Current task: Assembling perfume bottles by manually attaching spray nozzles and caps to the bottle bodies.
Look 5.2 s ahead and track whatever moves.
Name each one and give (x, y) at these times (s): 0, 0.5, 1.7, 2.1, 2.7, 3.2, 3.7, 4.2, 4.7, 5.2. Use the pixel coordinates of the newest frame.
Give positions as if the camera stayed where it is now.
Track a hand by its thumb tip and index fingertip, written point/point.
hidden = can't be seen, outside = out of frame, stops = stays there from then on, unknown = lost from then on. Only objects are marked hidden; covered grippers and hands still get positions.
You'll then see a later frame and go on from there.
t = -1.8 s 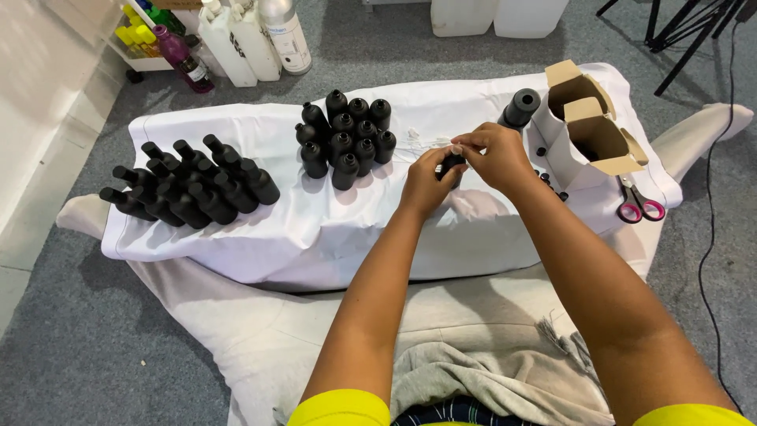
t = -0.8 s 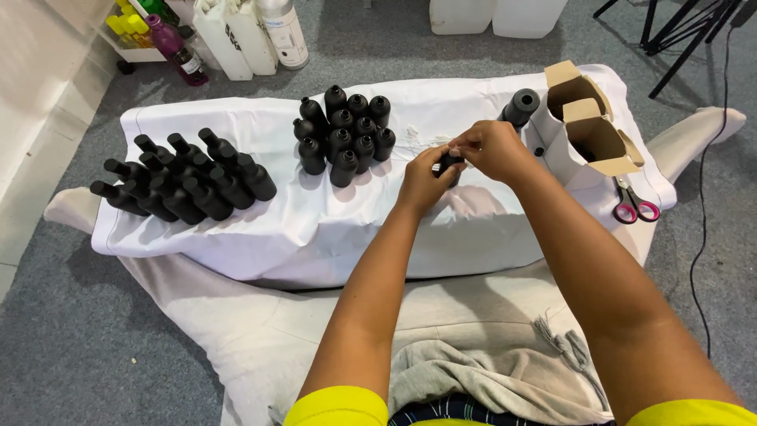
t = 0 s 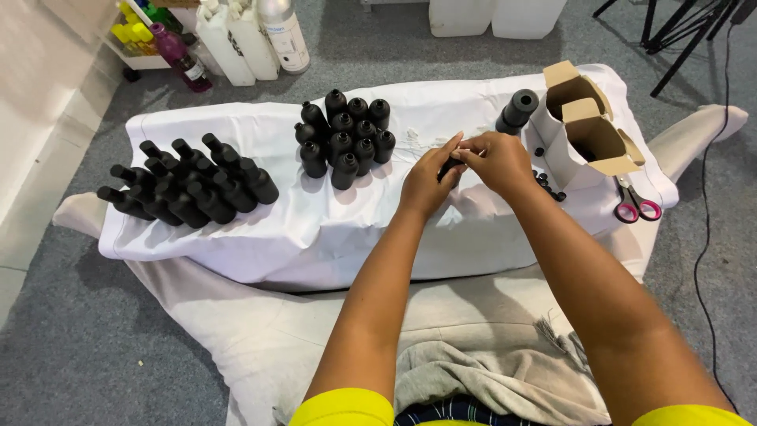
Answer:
left hand: (460, 171)/(461, 135) (466, 168)/(463, 141) (462, 169)/(456, 149) stops
right hand: (464, 157)/(462, 149) (485, 139)/(481, 135) (474, 144)/(475, 145) (576, 89)/(572, 87) (539, 126)/(554, 127) (541, 124)/(550, 118) (556, 113)/(559, 103) (570, 105)/(565, 94) (536, 69)/(533, 61) (468, 136)/(460, 123)

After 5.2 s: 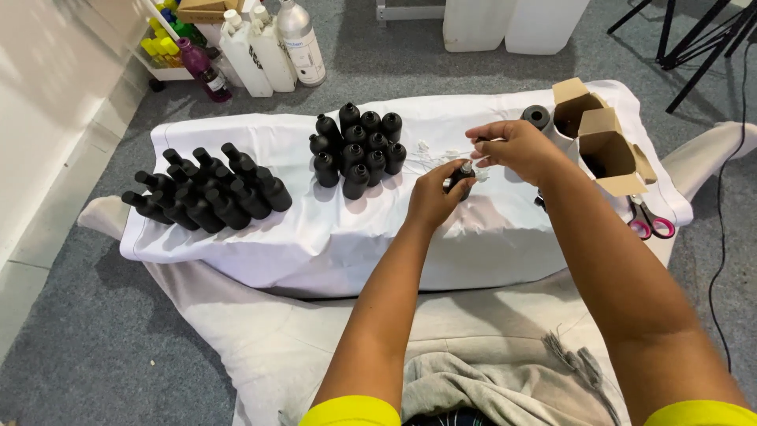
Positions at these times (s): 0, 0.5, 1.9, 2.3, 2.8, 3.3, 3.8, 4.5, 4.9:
small black collar ring: (480, 141) (478, 147) (485, 151) (484, 153) (482, 157) (479, 161) (469, 163) (465, 168) (464, 170)
right hand: (480, 148)/(472, 135) (487, 148)/(478, 137) (476, 158)/(480, 145) (475, 163)/(474, 158) (470, 172)/(471, 167) (478, 172)/(476, 159) (471, 170)/(468, 157) (467, 169)/(462, 159) (466, 167)/(463, 162)

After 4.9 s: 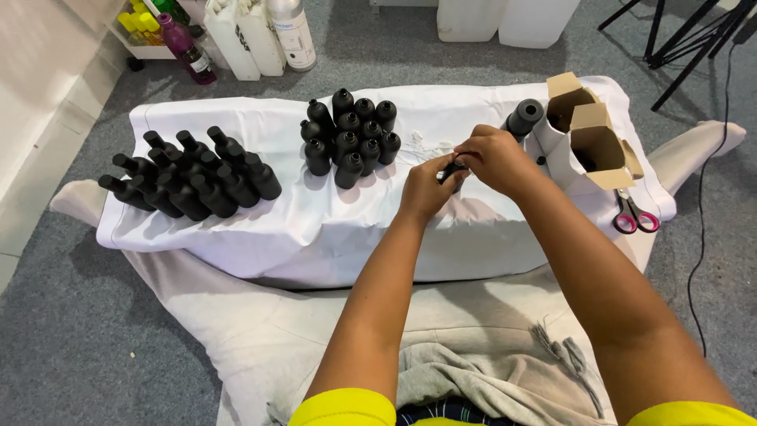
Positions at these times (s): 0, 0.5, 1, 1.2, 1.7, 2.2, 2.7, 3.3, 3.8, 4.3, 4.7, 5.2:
black perfume bottle: (452, 174) (453, 173) (455, 171) (454, 171) (456, 172) (455, 173) (457, 173) (455, 174) (456, 174) (454, 173) (454, 180) (468, 164)
black cylindrical pressing tool: (523, 118) (523, 118) (523, 118) (523, 118) (517, 122) (573, 76) (507, 114) (480, 131) (477, 135) (473, 140) (474, 134) (488, 108)
left hand: (464, 175)/(457, 156) (464, 175)/(457, 156) (464, 170)/(458, 153) (464, 171)/(457, 154) (465, 169)/(456, 153) (467, 172)/(457, 155) (468, 173)/(460, 155) (466, 174)/(458, 157) (463, 173)/(460, 165) (463, 175)/(459, 159) (471, 192)/(459, 169) (485, 170)/(473, 161)
right hand: (461, 157)/(458, 152) (462, 155)/(459, 152) (473, 139)/(467, 120) (500, 120)/(490, 111) (525, 126)/(523, 102) (622, 45)/(607, 46) (548, 84)/(531, 96) (481, 101)/(495, 94) (458, 124)/(471, 112) (455, 129)/(464, 122) (464, 105)/(471, 111) (476, 79)/(484, 85)

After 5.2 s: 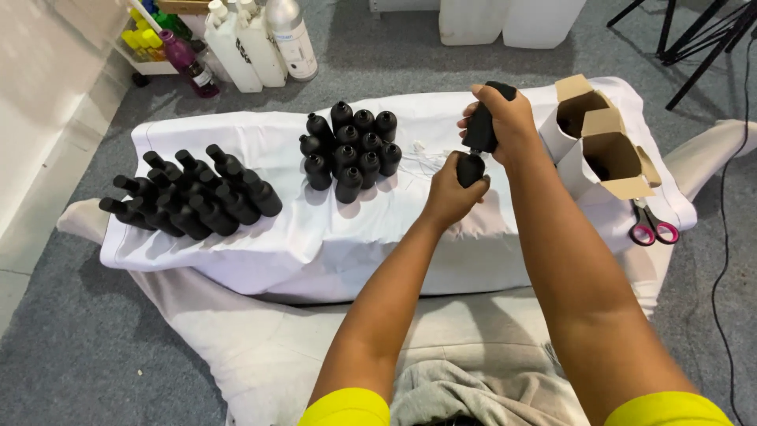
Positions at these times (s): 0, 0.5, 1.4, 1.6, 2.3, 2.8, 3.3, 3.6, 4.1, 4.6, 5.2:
black cylindrical pressing tool: (487, 118) (477, 128) (476, 131) (477, 131) (473, 133) (470, 131) (468, 130) (478, 133) (474, 135) (480, 136) (482, 137)
right hand: (475, 88)/(484, 94) (463, 110)/(474, 109) (472, 111)/(482, 106) (472, 114)/(481, 111) (466, 115)/(475, 107) (462, 110)/(472, 108) (459, 109)/(469, 107) (471, 109)/(480, 112) (465, 113)/(479, 106) (473, 116)/(481, 117) (476, 110)/(487, 112)

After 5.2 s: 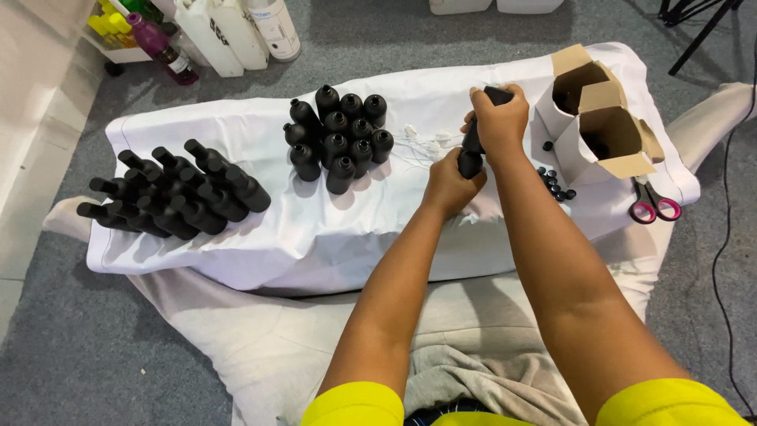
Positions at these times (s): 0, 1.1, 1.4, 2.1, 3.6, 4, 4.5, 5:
black cylindrical pressing tool: (485, 121) (493, 105) (479, 115) (465, 123) (475, 127) (475, 126) (475, 127) (472, 121)
right hand: (477, 91)/(489, 94) (505, 64)/(500, 65) (485, 67)/(480, 77) (451, 94)/(458, 89) (466, 102)/(479, 95) (463, 100)/(477, 96) (467, 102)/(479, 95) (457, 88)/(473, 83)

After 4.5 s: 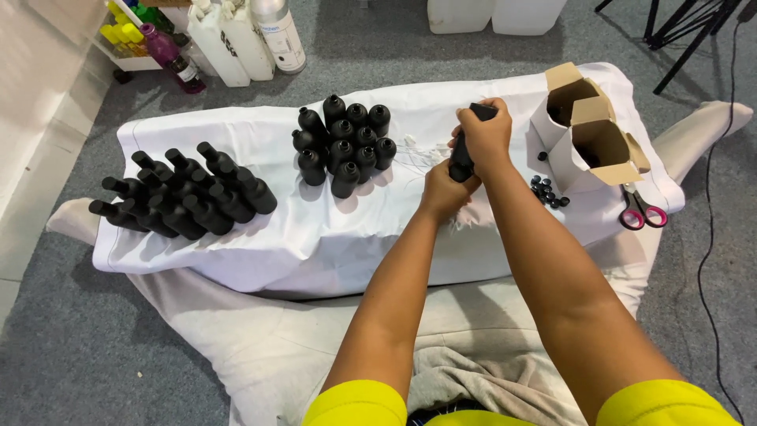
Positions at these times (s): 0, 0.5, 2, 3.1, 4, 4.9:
black cylindrical pressing tool: (472, 136) (469, 131) (477, 114) (464, 126) (466, 127) (471, 127)
left hand: (481, 178)/(469, 182) (480, 176)/(472, 173) (475, 171)/(467, 165) (474, 172)/(466, 169) (471, 173)/(463, 171) (480, 173)/(469, 169)
right hand: (464, 112)/(476, 107) (455, 99)/(471, 95) (467, 82)/(484, 77) (455, 112)/(471, 91) (459, 112)/(475, 90) (463, 110)/(481, 89)

